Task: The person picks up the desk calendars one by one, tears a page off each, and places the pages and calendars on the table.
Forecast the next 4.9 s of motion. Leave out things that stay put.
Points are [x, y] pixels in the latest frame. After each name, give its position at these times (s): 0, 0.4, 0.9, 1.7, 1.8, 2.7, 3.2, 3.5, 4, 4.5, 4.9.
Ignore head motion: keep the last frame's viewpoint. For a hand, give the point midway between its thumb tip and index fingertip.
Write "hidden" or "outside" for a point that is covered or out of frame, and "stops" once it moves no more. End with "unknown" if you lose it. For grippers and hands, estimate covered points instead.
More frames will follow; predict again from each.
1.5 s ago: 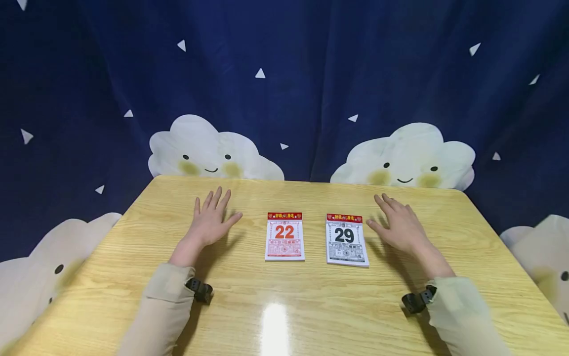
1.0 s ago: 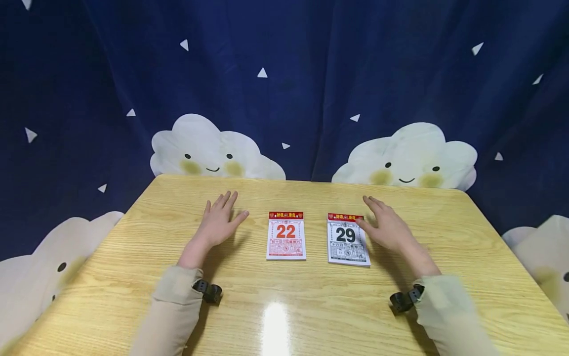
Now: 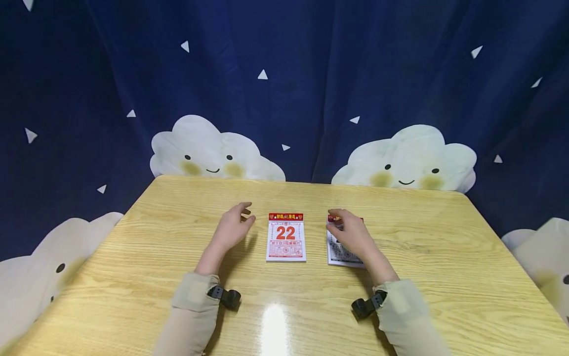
red-print tear-off calendar: [285, 237] [285, 237] [285, 237] [286, 237] [287, 238] [290, 229] [293, 221] [297, 216] [303, 211] stops
red 22 calendar page: [285, 240] [285, 240] [285, 240] [286, 240] [287, 241] [290, 232] [293, 224] [297, 219] [303, 214] stops
left hand: [256, 209] [263, 220] [270, 229] [271, 234] [270, 234] [275, 224] [278, 215] [281, 211] [286, 207] stops
right hand: [330, 218] [318, 224] [309, 232] [305, 238] [305, 238] [309, 227] [314, 220] [319, 214] [323, 208] [322, 207] [297, 233]

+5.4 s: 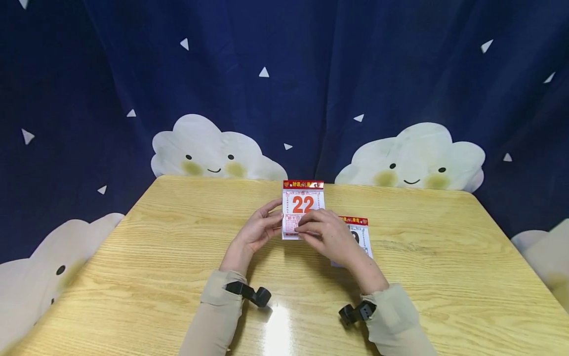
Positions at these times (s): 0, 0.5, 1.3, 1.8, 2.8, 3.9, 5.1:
red-print tear-off calendar: [302, 210] [302, 209] [300, 217] [300, 218] [297, 212] [293, 211] [274, 221]
red 22 calendar page: [302, 212] [303, 209] [312, 206] [319, 205] [335, 197] [350, 192] [331, 208]
left hand: [286, 207] [287, 207] [287, 210] [288, 210] [284, 209] [278, 207] [259, 217]
right hand: [300, 233] [305, 228] [329, 205] [335, 201] [361, 198] [375, 194] [350, 204]

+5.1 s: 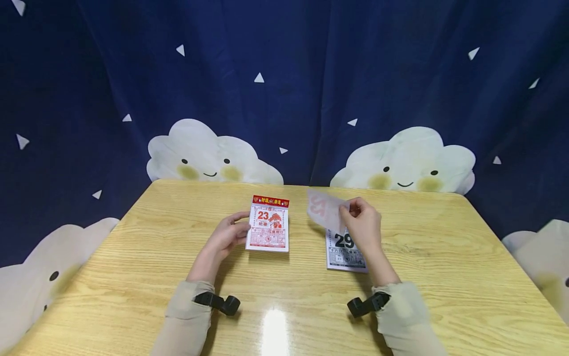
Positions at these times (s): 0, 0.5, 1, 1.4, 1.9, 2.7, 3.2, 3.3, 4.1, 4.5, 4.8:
red-print tear-off calendar: [269, 223] [264, 229] [261, 232] [263, 233] [262, 235] [259, 240] stops
red 22 calendar page: [326, 211] [308, 222] [290, 233] [291, 237] stops
left hand: [255, 220] [251, 224] [251, 226] [251, 229] [246, 232] [247, 229] [278, 226] [285, 227] [324, 242] [328, 246] [328, 245]

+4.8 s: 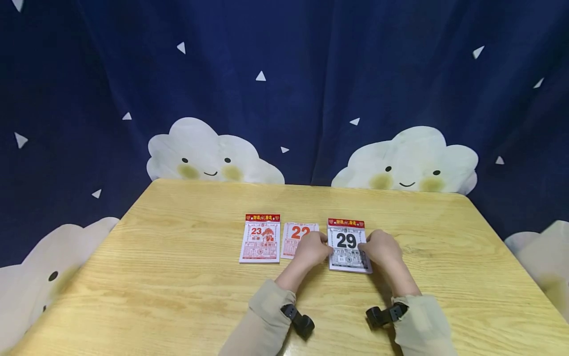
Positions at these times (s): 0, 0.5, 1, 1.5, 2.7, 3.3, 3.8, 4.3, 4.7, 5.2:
black-print tear-off calendar: [349, 245] [349, 240] [348, 226] [332, 214] [309, 200] [305, 200] [305, 202] stops
black 29 calendar page: [349, 248] [349, 243] [348, 229] [332, 217] [309, 204] [305, 202] [306, 200] [307, 195] [323, 191] [332, 195]
left hand: [330, 245] [330, 241] [329, 228] [312, 213] [294, 205] stops
right hand: [365, 249] [369, 235] [364, 217] [350, 207] [331, 199] [305, 229] unknown

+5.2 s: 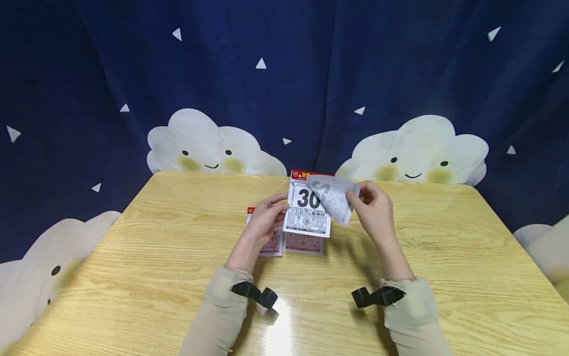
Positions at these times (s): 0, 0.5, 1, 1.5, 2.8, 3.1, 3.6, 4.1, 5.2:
black-print tear-off calendar: [308, 206] [309, 208] [311, 211] [303, 203] [319, 217] [328, 223] [336, 227] [338, 225] [342, 228]
black 29 calendar page: [334, 196] [341, 199] [347, 200] hidden [376, 199] [381, 201] [384, 206] [373, 215] [381, 225]
left hand: [293, 200] [294, 201] [298, 202] [287, 199] [306, 213] [315, 219] [325, 220] [324, 224] [327, 231]
right hand: [352, 193] [363, 192] [364, 189] unknown

